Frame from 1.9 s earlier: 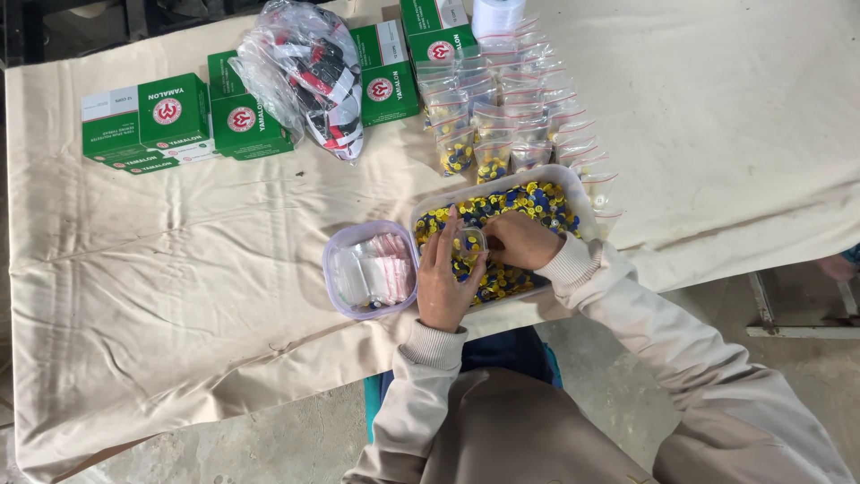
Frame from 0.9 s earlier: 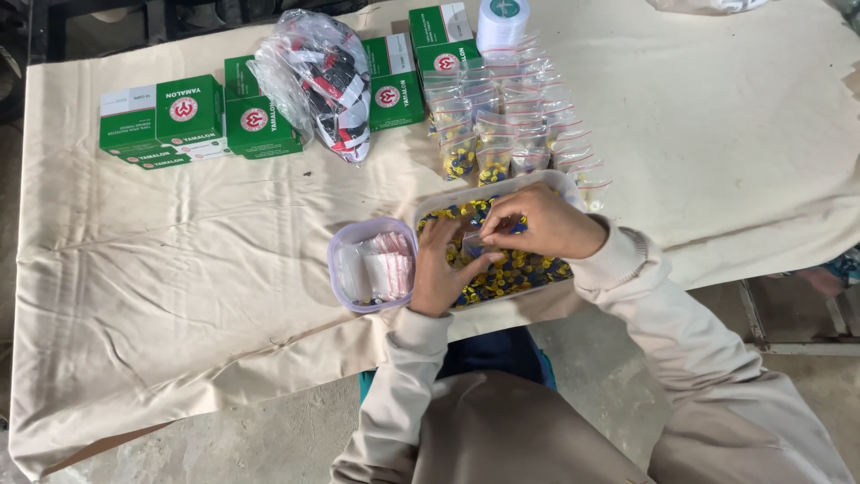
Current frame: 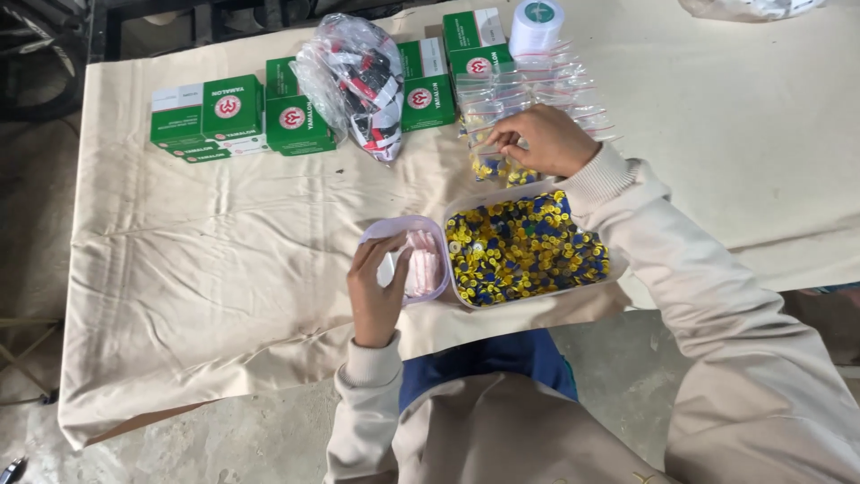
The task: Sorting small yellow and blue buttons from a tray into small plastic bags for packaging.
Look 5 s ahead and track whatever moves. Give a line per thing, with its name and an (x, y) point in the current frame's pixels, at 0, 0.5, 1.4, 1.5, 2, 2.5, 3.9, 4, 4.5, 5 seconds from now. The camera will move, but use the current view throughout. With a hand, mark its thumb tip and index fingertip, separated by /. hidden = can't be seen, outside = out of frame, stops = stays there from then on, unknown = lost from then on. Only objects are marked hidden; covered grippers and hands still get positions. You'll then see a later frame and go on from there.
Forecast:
small clear zip bag of buttons: hidden hidden (453, 259) (435, 264) (460, 257) (469, 260) (461, 256) (460, 249) (490, 245) (496, 246)
left hand: (409, 249)/(406, 235) (412, 272)/(404, 271) (474, 280)/(470, 277) (483, 279)/(480, 279) (479, 283)/(477, 282) (486, 275)/(486, 280) (481, 264)/(465, 242) (478, 261)/(452, 234) (510, 256)/(481, 222) (509, 257)/(485, 227)
right hand: (504, 151)/(494, 149) (492, 151)/(489, 155) (460, 279)/(455, 263) (466, 278)/(459, 270) (492, 262)/(483, 255) (490, 267)/(485, 259) (506, 258)/(500, 250) (505, 272)/(505, 261) (488, 289)/(490, 270) (520, 256)/(517, 251)

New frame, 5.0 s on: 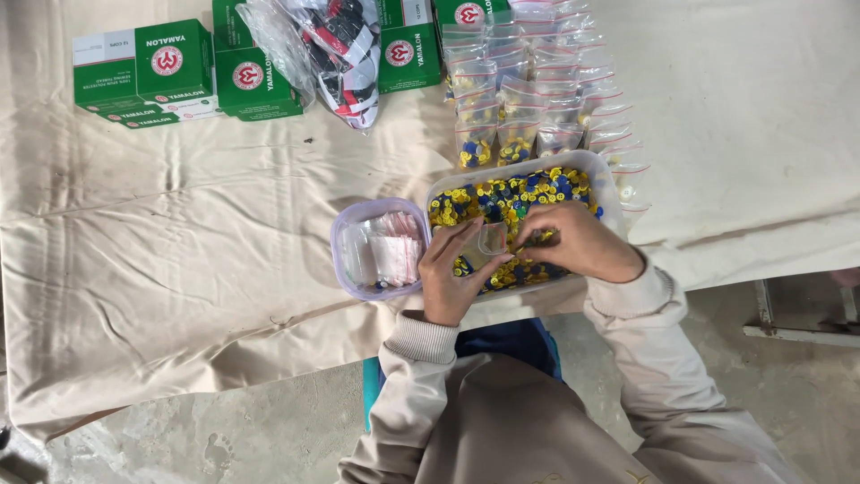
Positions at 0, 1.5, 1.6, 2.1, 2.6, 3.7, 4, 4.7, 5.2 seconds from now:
right hand: (517, 251)/(513, 244) (495, 227)/(486, 221) (495, 225)/(485, 221) (515, 227)/(507, 222) (493, 260)/(502, 253) (503, 231)/(494, 224) (496, 232)/(490, 228) (510, 254)/(509, 248) (497, 282)/(506, 263)

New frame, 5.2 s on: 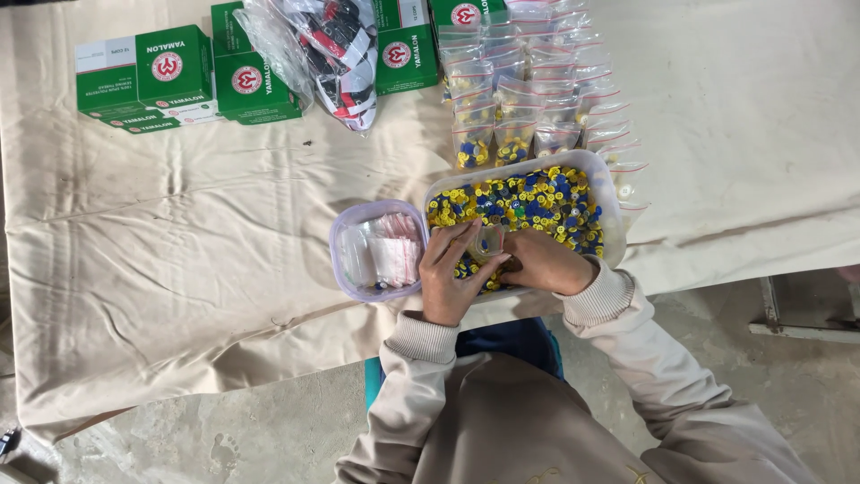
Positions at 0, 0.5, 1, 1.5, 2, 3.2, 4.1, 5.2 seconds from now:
right hand: (496, 282)/(505, 263) (516, 246)/(513, 240) (506, 234)/(494, 226) (492, 238)/(485, 230) (503, 257)/(502, 247) (521, 243)/(514, 240) (492, 240)/(487, 228) (497, 275)/(499, 265)

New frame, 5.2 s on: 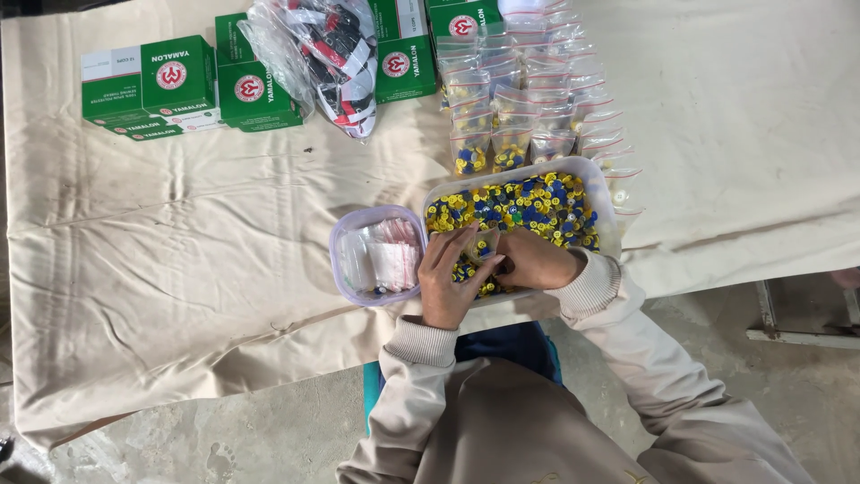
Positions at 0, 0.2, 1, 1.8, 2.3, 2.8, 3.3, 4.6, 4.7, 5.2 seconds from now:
small clear zip bag of buttons: (482, 246) (483, 246) (479, 249) (497, 226) (482, 155) (475, 166) stops
small clear zip bag: hidden hidden hidden hidden hidden hidden hidden (440, 253) (445, 250) (476, 256)
left hand: (496, 253)/(475, 225) (498, 253)/(476, 226) (498, 253)/(477, 227) (511, 238)/(506, 209) (404, 242)/(379, 210) (378, 257)/(378, 248) (398, 276)/(396, 279) (457, 267)/(459, 275) (465, 262)/(465, 269) (481, 264)/(473, 235)
right hand: (494, 279)/(497, 269) (505, 262)/(505, 260) (488, 245)/(483, 240) (512, 208)/(499, 201) (491, 138)/(484, 138) (481, 156)/(479, 158) (502, 173)/(502, 166) (468, 253)/(454, 253) (467, 260)/(456, 252) (491, 250)/(485, 247)

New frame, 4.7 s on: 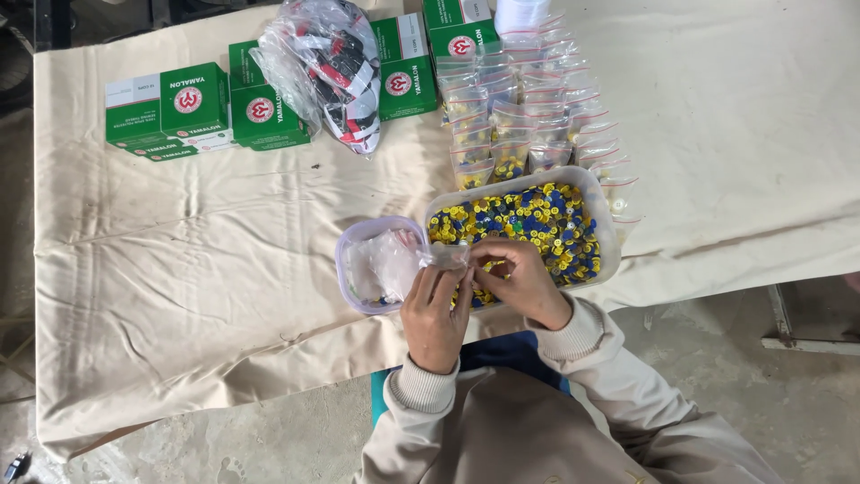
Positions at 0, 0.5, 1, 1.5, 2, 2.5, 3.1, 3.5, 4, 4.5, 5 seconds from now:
small clear zip bag: (446, 258) (476, 263) (481, 258) (468, 257) (474, 253) (482, 251) (479, 253) (475, 255) (466, 242) (469, 244) (475, 246)
left hand: (465, 269)/(465, 275) (482, 271)/(472, 242) (493, 272)/(486, 236) (488, 268)/(469, 237) (496, 260)/(464, 234) (502, 260)/(471, 232) (502, 261)/(477, 231) (502, 261)/(472, 230) (489, 252)/(453, 224) (497, 255)/(459, 226) (498, 258)/(464, 226)
right hand: (468, 268)/(457, 260) (491, 257)/(485, 254) (495, 261)/(491, 248) (494, 255)/(487, 251) (478, 288)/(485, 286) (494, 275)/(495, 273) (502, 248)/(493, 243) (491, 243)/(486, 240) (498, 239)/(492, 238) (472, 263)/(470, 259) (502, 244)/(503, 240)

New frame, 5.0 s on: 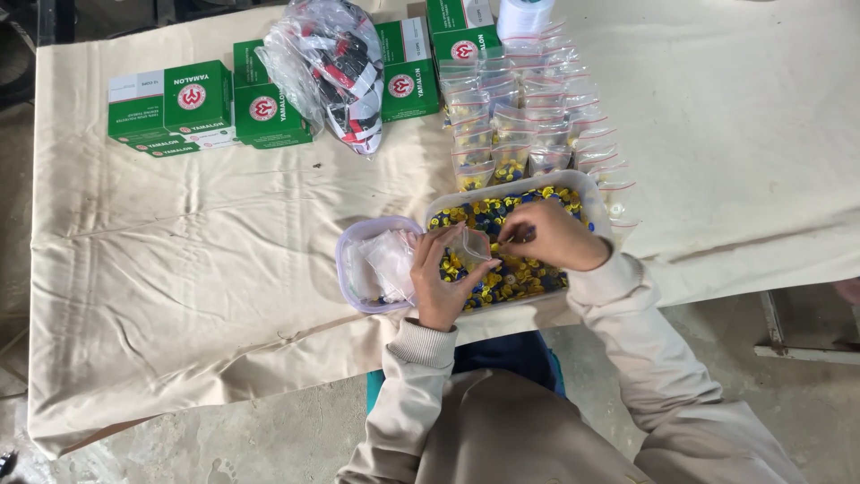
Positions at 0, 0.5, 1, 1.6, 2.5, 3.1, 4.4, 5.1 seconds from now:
right hand: (499, 245)/(499, 241) (489, 240)/(485, 239) (479, 247)/(477, 236) (531, 281)/(533, 258) (493, 246)/(483, 237) (484, 242)/(474, 238) (506, 243)/(502, 234) (481, 247)/(472, 247)

